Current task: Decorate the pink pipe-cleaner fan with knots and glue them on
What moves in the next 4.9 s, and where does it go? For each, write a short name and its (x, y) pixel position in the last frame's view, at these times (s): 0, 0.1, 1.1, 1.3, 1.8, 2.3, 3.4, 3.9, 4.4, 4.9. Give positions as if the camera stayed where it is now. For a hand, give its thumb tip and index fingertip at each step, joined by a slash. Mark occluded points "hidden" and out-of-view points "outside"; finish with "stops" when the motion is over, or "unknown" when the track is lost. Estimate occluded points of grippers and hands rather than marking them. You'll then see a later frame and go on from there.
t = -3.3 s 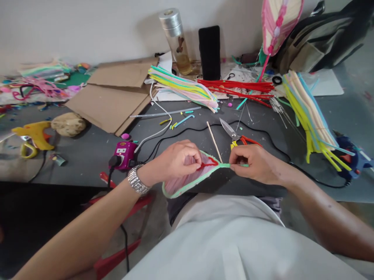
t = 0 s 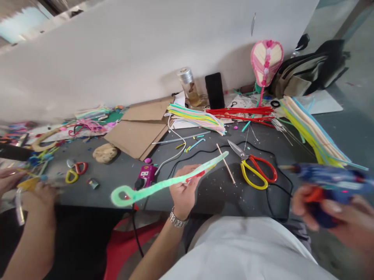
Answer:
pink pipe-cleaner fan with green rim and handle: (199, 170) (201, 170) (208, 177) (209, 180) stops
blue hot glue gun: hidden (278, 192) (245, 189) (247, 189) (249, 190) (250, 190) (251, 194) (247, 196) (245, 201) (247, 198)
left hand: (198, 174)/(200, 174) (198, 174)/(199, 173) (206, 180)/(209, 179) (208, 180)/(210, 180) (212, 181)/(213, 178) (210, 182)/(212, 179) stops

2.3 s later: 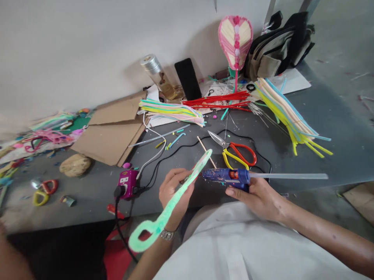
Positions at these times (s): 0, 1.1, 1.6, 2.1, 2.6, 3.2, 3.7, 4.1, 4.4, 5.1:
pink pipe-cleaner fan with green rim and handle: (194, 175) (193, 176) (193, 176) (192, 176) (192, 176) (190, 175) (185, 171) (185, 176) stops
blue hot glue gun: (230, 178) (232, 183) (228, 186) (227, 191) (229, 189) (227, 183) (226, 178) (215, 182) (211, 184) (213, 189)
left hand: (191, 177)/(193, 174) (191, 177)/(192, 176) (189, 179)/(192, 176) (189, 179)/(191, 175) (190, 177)/(191, 176) (189, 179)/(191, 177) (183, 176)/(185, 176) (184, 177)/(184, 175) (184, 179)/(185, 179) (184, 181)/(188, 179)
right hand: (225, 188)/(220, 186) (226, 194)/(222, 192) (223, 197)/(231, 200) (223, 199)/(238, 202) (225, 195)/(241, 198) (222, 192)/(234, 196) (219, 190)/(216, 186) (214, 193)/(219, 195) (215, 195)/(218, 191) (218, 199)/(222, 193)

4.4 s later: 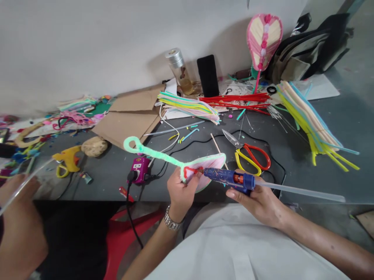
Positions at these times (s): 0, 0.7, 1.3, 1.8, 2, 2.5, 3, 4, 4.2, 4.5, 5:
pink pipe-cleaner fan with green rim and handle: (199, 170) (200, 169) (201, 174) (202, 180) (203, 181) (196, 177) (198, 178) (200, 173) stops
thin wooden stick: (219, 151) (219, 151) (219, 151) (219, 151) (219, 151) (219, 151) (219, 151) (212, 150) (210, 159) (205, 162) (199, 159)
blue hot glue gun: (232, 180) (234, 184) (236, 181) (234, 180) (235, 180) outside outside (319, 153) stops
left hand: (196, 173)/(197, 173) (196, 175)/(200, 173) (199, 174)/(199, 175) (200, 175)/(200, 175) (200, 173)/(201, 173) (196, 166)/(196, 172) (196, 167)/(190, 166) (194, 175)/(196, 167) stops
right hand: (227, 193)/(229, 189) (230, 197)/(233, 192) (231, 192)/(234, 190) (229, 189)/(232, 188) (230, 190)/(231, 189) outside outside (213, 153)/(207, 151) (199, 163)/(197, 164) (198, 165)/(193, 165) (191, 162)/(192, 165)

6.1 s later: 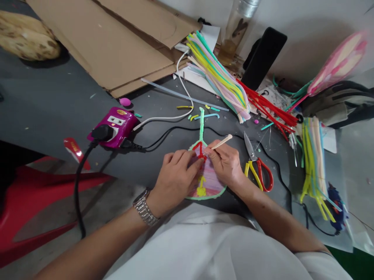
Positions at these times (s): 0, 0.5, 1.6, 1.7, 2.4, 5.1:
thin wooden stick: (217, 145) (224, 140) (225, 151) (225, 151) (231, 155) hidden
right hand: (207, 149)/(206, 157) (211, 146)/(209, 156) (212, 154)/(207, 159) (212, 154)/(207, 159) (216, 157)/(211, 162) unknown

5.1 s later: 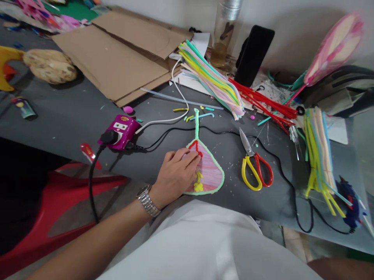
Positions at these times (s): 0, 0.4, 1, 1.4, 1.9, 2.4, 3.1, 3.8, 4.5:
thin wooden stick: hidden (311, 176) (235, 158) (234, 156) (233, 152) (265, 125) (233, 140) (219, 148) (223, 146)

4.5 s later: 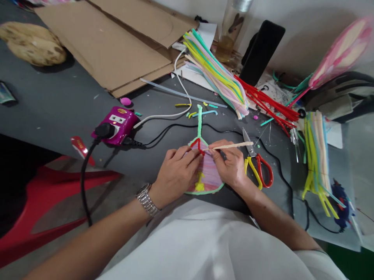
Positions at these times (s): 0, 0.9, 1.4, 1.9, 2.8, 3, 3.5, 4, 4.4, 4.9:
thin wooden stick: (228, 146) (231, 146) (234, 146) (234, 169) (229, 163) (230, 162) (233, 161) (232, 161) (232, 160) (237, 154)
right hand: (211, 150)/(206, 152) (212, 150)/(208, 153) (214, 150)/(211, 153) (215, 163)/(211, 163) (214, 156)/(205, 156) (214, 155)/(206, 156) (214, 155)/(208, 156) (215, 157)/(210, 157) (215, 157)/(210, 157) (217, 154)/(213, 153)

